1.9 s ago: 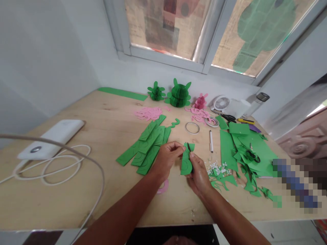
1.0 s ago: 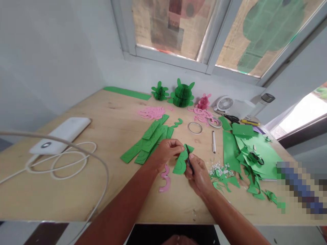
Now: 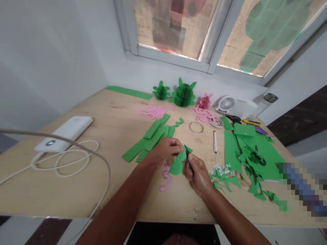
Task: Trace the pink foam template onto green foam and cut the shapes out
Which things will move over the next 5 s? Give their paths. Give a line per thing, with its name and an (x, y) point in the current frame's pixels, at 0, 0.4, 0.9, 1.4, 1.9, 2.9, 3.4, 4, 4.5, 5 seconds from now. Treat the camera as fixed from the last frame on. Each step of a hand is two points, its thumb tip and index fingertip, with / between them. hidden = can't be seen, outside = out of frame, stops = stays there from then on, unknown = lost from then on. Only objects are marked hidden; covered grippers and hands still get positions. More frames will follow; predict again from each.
green foam cutout piece: (178, 162) (177, 163) (177, 164) (185, 156) (185, 154) (188, 146) (182, 136) (186, 140) stops
small thread snips: (188, 159) (188, 159) (188, 160) (196, 153) (197, 153) (206, 149) (196, 153) stops
left hand: (185, 150)/(182, 152) (185, 151)/(182, 153) (184, 151)/(182, 153) (187, 145)/(184, 148) (188, 148)/(184, 149) (192, 151)/(188, 150) (186, 141)/(180, 141) (190, 145)/(185, 143) stops
right hand: (189, 154)/(189, 167) (189, 155)/(189, 169) (189, 155)/(189, 167) (189, 155)/(189, 160) (187, 156)/(190, 160) (197, 150)/(199, 154) (198, 150)/(189, 155) (196, 150)/(189, 157) (197, 150)/(192, 159) (196, 150)/(192, 160)

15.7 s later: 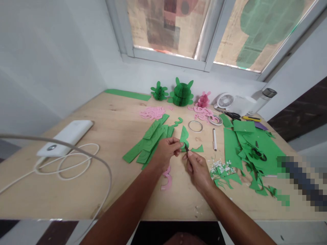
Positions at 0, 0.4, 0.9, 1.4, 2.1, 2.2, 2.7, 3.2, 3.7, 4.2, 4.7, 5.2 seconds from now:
green foam cutout piece: (184, 137) (184, 137) (186, 137) (186, 138) (187, 139) (187, 139) (188, 140) (188, 140) (189, 141) (189, 141) (190, 143) (191, 143)

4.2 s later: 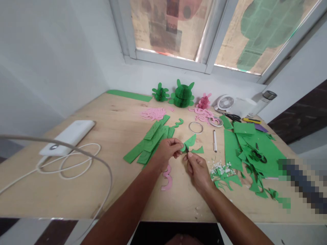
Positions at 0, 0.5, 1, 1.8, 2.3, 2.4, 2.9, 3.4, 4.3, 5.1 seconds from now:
green foam cutout piece: (190, 142) (190, 144) (192, 144) (195, 153) (195, 153) (195, 153) (193, 154) (194, 148) (197, 148) (196, 143)
small thread snips: (188, 156) (187, 156) (187, 155) (213, 148) (216, 149) (216, 149) (219, 149) (210, 148) stops
left hand: (184, 146)/(182, 148) (183, 147)/(182, 149) (183, 148)/(182, 149) (186, 147)/(188, 142) (189, 162)/(193, 158) (188, 162)/(192, 159) (187, 159)/(189, 160) (195, 154)/(191, 153) (194, 154)/(191, 157) (194, 151)/(191, 154)
right hand: (189, 152)/(185, 161) (188, 152)/(184, 161) (188, 152)/(185, 162) (217, 145)/(206, 148) (221, 145)/(209, 147) (220, 145)/(209, 147) (224, 144)/(213, 146) (203, 147)/(204, 151) (205, 146)/(208, 152) (202, 147)/(202, 146)

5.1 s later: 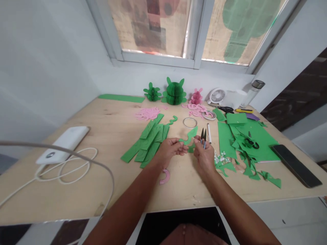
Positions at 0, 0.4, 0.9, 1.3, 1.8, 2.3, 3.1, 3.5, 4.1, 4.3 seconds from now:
green foam cutout piece: (190, 137) (191, 138) (191, 138) (192, 137) (189, 134) (191, 134) (193, 148) (188, 146) (183, 146) (187, 145)
small thread snips: (204, 139) (198, 139) (199, 139) (198, 140) (198, 140) (197, 141) (191, 144) (189, 152) hidden hidden
left hand: (187, 143)/(185, 146) (188, 144)/(186, 146) (187, 143)/(183, 147) (187, 143)/(183, 146) (183, 141)/(181, 142) (181, 141)/(182, 141) (183, 152)/(181, 153) (179, 148)/(178, 150) (175, 145)/(173, 147) (173, 146)/(173, 147)
right hand: (194, 139)/(195, 139) (189, 142)/(192, 144) (189, 142)/(192, 144) (189, 142)/(191, 144) (190, 141)/(191, 142) (189, 142)/(189, 145) (191, 140)/(187, 147) (182, 149)/(188, 160) (182, 149)/(183, 157) (182, 150)/(182, 157)

